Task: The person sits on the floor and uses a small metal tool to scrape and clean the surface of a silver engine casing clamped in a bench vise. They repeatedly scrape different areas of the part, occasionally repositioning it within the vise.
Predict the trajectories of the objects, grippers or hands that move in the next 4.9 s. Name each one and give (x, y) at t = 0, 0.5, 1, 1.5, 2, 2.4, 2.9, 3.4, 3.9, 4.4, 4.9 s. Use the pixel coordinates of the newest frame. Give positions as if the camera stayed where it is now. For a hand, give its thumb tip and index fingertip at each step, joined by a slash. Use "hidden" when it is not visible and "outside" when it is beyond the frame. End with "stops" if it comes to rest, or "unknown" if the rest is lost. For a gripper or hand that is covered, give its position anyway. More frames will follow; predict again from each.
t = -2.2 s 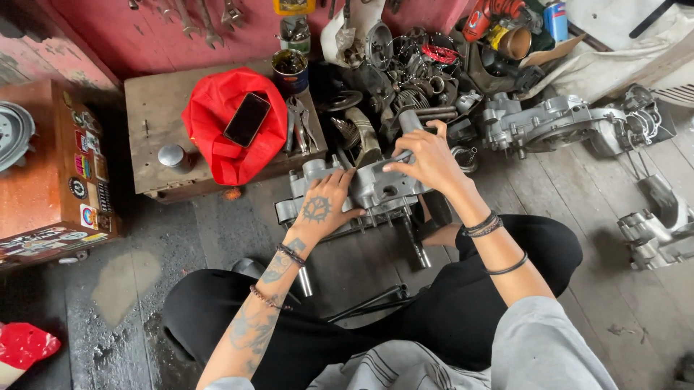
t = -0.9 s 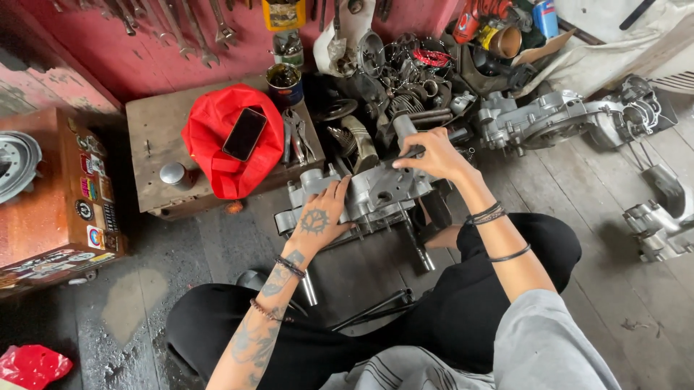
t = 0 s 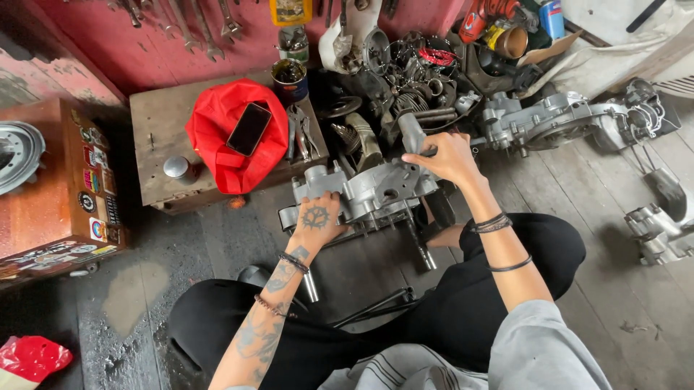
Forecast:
dark metal Y-shaped socket wrench: (436, 151) (431, 148) (388, 156) (388, 147) (387, 157) (385, 155) (381, 165) (356, 135) (355, 143) (375, 141) (394, 140)
left hand: (348, 229)/(334, 199) (347, 229)/(334, 198) (339, 231)/(327, 196) (340, 234)/(327, 198) (341, 237)/(327, 199) (341, 238)/(327, 199) (343, 239)/(329, 197) (342, 242)/(329, 200) (343, 241)/(329, 204) (345, 231)/(335, 184) (351, 223)/(351, 178)
right hand: (403, 159)/(428, 164) (394, 161)/(421, 159) (362, 179)/(382, 162) (361, 172)/(383, 159) (362, 180)/(382, 171) (360, 181)/(382, 175) (362, 193)/(380, 186) (349, 182)/(357, 158) (350, 194)/(355, 170) (360, 193)/(372, 170) (367, 189)/(383, 164)

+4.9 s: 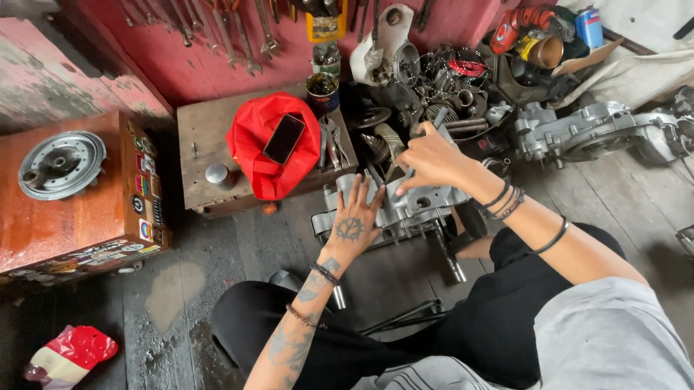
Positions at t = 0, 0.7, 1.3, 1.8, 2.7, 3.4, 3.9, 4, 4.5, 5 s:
dark metal Y-shaped socket wrench: (425, 149) (468, 155) (490, 161) (484, 146) (485, 135) (490, 147) (496, 268) (494, 272) (482, 269) (502, 248)
left hand: (381, 230)/(382, 186) (401, 230)/(410, 191) (390, 223)/(401, 193) (387, 221)/(395, 192) (386, 223)/(395, 192) (397, 235)/(398, 193) (416, 231)/(417, 192) (411, 226)/(409, 190) (416, 245)/(388, 207) (422, 232)/(387, 186)
right hand: (398, 197)/(414, 173) (438, 172)/(459, 169) (461, 170)/(478, 166) (454, 163)/(474, 150) (463, 155)/(465, 146) (471, 154)/(472, 140) (500, 261)/(496, 254) (499, 267)/(495, 260) (485, 267)/(480, 253) (500, 256)/(500, 229)

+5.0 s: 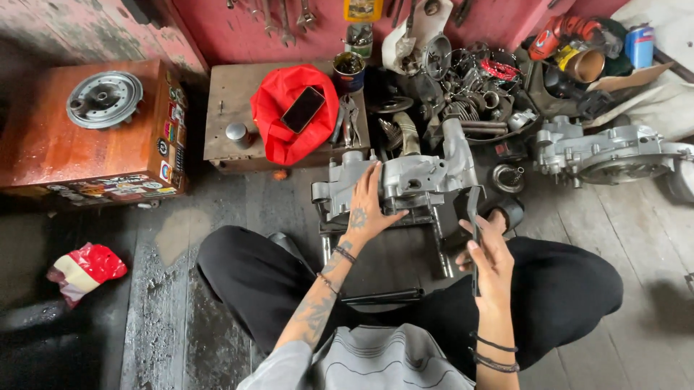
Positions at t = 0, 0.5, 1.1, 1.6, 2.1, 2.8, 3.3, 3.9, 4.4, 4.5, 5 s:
dark metal Y-shaped socket wrench: (475, 235) (441, 172) (439, 167) (443, 169) (445, 162) (445, 167) (447, 172) (450, 164) (451, 166) (450, 168) (454, 192)
left hand: (406, 211)/(380, 160) (396, 202)/(378, 168) (391, 195)/(384, 167) (391, 202)/(380, 163) (395, 182)/(381, 164) (389, 205)/(382, 165) (391, 206)/(382, 161) (399, 193)/(378, 161) (394, 199)/(377, 163) (394, 198)/(378, 164) (389, 203)/(379, 160)
right hand: (470, 242)/(477, 217) (441, 177)/(440, 164) (433, 177)/(426, 160) (429, 168)/(425, 159) (441, 162)/(434, 164) (438, 160)/(432, 160) (436, 162)/(432, 160) (441, 159)/(437, 156) (447, 166)/(444, 154) (446, 163)/(442, 154) (458, 190)/(455, 175)

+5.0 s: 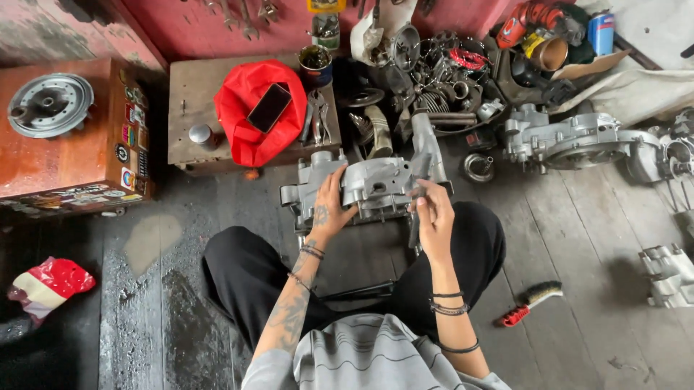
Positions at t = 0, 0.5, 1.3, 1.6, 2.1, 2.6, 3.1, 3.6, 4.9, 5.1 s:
dark metal Y-shaped socket wrench: (418, 197) (431, 202) (414, 187) (409, 203) (409, 210) (406, 208) (409, 208) (409, 217) (408, 215) (415, 209)
right hand: (421, 195)/(417, 180) (429, 212)/(434, 195) (411, 189)/(410, 179) (408, 208)/(407, 199) (407, 213)/(404, 202) (408, 208)/(408, 199) (410, 206)/(407, 197) (407, 212)/(405, 202) (405, 215)/(403, 207) (409, 207)/(410, 201)

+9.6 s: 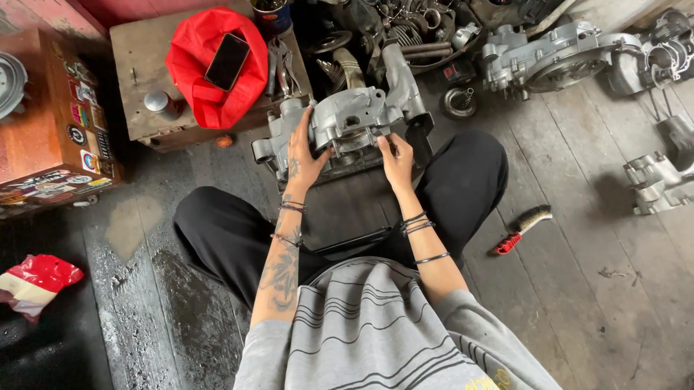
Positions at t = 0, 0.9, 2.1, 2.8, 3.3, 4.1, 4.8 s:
dark metal Y-shaped socket wrench: (389, 144) (395, 146) (398, 145) (396, 147) (394, 151) (396, 146) (419, 129)
right hand: (380, 136)/(377, 148) (388, 135)/(382, 147) (396, 133)/(386, 147) (397, 133)/(387, 148) (390, 137)/(382, 152) (390, 135)/(386, 148) (400, 133)/(413, 130)

